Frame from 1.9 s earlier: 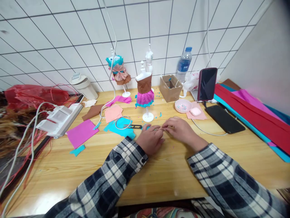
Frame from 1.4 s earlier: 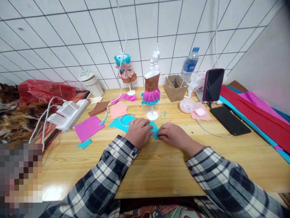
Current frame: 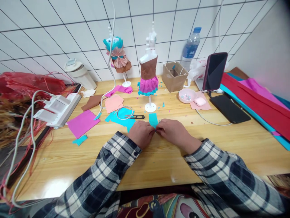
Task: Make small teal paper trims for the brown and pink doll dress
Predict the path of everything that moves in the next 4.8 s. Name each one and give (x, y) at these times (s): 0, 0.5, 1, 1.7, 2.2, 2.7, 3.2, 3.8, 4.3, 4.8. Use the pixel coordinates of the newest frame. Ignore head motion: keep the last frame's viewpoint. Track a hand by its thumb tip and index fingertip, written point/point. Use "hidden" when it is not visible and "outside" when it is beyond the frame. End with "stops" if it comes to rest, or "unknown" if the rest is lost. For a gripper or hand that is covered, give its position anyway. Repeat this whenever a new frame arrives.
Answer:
small teal paper strip: (153, 121) (154, 121) (154, 122) (154, 122) (153, 123) (154, 123) (154, 124) (154, 124) (154, 125) (155, 126)

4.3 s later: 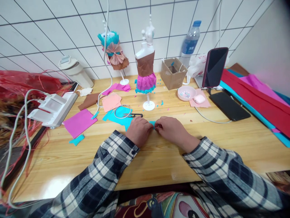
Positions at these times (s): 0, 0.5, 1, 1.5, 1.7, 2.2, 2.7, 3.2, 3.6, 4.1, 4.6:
small teal paper strip: (153, 124) (153, 125) (154, 126) (154, 127) (154, 128) (153, 125) (142, 116) (147, 121) (149, 123) stops
left hand: (151, 128)/(153, 129) (152, 128)/(153, 129) (152, 128)/(153, 129) (152, 128)/(152, 129) (151, 128)/(152, 129) (151, 126)/(153, 125) (142, 117)/(143, 117) (146, 123)/(147, 123) (147, 124)/(149, 125) stops
right hand: (157, 128)/(157, 129) (157, 127)/(156, 128) (157, 127)/(156, 127) (157, 127)/(156, 127) (157, 126)/(156, 128) (156, 124)/(156, 126) (153, 126)/(153, 123) (167, 103)/(167, 103) (184, 66)/(180, 64) (160, 122)/(161, 119) (170, 80)/(167, 82)

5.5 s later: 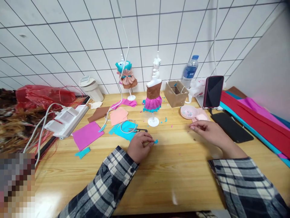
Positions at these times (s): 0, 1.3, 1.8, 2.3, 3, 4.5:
small teal paper strip: (155, 142) (152, 137) (153, 136) (153, 137) stops
right hand: (189, 127)/(188, 127) (157, 138)/(154, 143) (152, 141)/(154, 142) stops

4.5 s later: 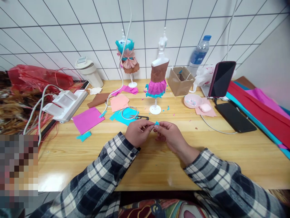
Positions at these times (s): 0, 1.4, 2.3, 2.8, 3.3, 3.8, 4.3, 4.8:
small teal paper strip: (156, 124) (155, 121) (156, 123) (155, 127) (156, 133) (154, 126) (156, 127) (157, 136)
left hand: (155, 127)/(156, 126) (154, 123)/(154, 123) (155, 125)/(154, 126) (152, 126)/(154, 127) (152, 130)/(154, 132) (151, 127)/(151, 129) (154, 128)/(154, 128) (154, 137)/(155, 137)
right hand: (155, 127)/(154, 127) (155, 125)/(155, 126) (155, 125)/(158, 128) (155, 130)/(154, 129) (160, 127)/(159, 129) (156, 131)/(157, 132) (157, 127)/(156, 127) (160, 133)/(159, 136)

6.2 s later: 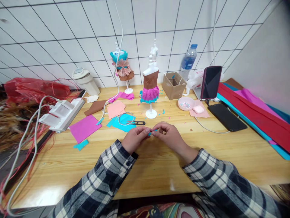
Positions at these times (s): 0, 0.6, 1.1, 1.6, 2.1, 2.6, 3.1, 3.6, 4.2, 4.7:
small teal paper strip: (152, 133) (152, 132) (153, 135) (153, 130) (151, 129) (147, 128) (151, 137) (139, 130) (137, 127) (143, 129)
small black thread snips: (138, 123) (138, 123) (138, 123) (138, 123) (138, 123) (138, 123) (138, 123) (139, 122) (150, 121) (148, 132)
left hand: (152, 129)/(153, 132) (152, 132)/(152, 138) (153, 133)/(152, 141) (152, 129)/(149, 132) (149, 127)/(149, 125) (152, 131)/(151, 130) (155, 138)/(155, 138) (141, 132)/(142, 133) (138, 129)/(139, 130) (145, 131)/(145, 134)
right hand: (151, 132)/(152, 131) (152, 136)/(152, 125) (153, 136)/(153, 133) (153, 137)/(153, 123) (154, 131)/(155, 130) (153, 131)/(154, 126) (153, 136)/(152, 135) (144, 124)/(142, 123) (155, 128)/(154, 126) (151, 135)/(151, 140)

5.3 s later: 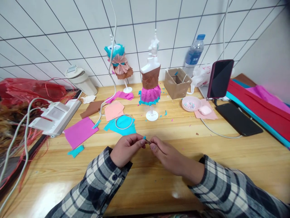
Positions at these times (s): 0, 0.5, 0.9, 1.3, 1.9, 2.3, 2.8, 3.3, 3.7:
small black thread snips: (149, 142) (148, 143) (149, 143) (151, 138) (149, 141) (149, 142) (149, 141) (148, 137) (160, 138)
left hand: (147, 141)/(145, 145) (147, 142)/(146, 146) (147, 144)/(146, 147) (147, 141)/(148, 137) (145, 140)/(145, 140) (146, 141)/(146, 142) (147, 139)/(146, 141) (146, 138)/(146, 141) (149, 141)/(150, 146)
right hand: (150, 145)/(151, 150) (150, 145)/(151, 151) (150, 146)/(150, 150) (151, 142)/(152, 145) (150, 144)/(150, 148) (149, 144)/(148, 148) (149, 142)/(147, 146) (150, 140)/(151, 148) (148, 144)/(147, 138)

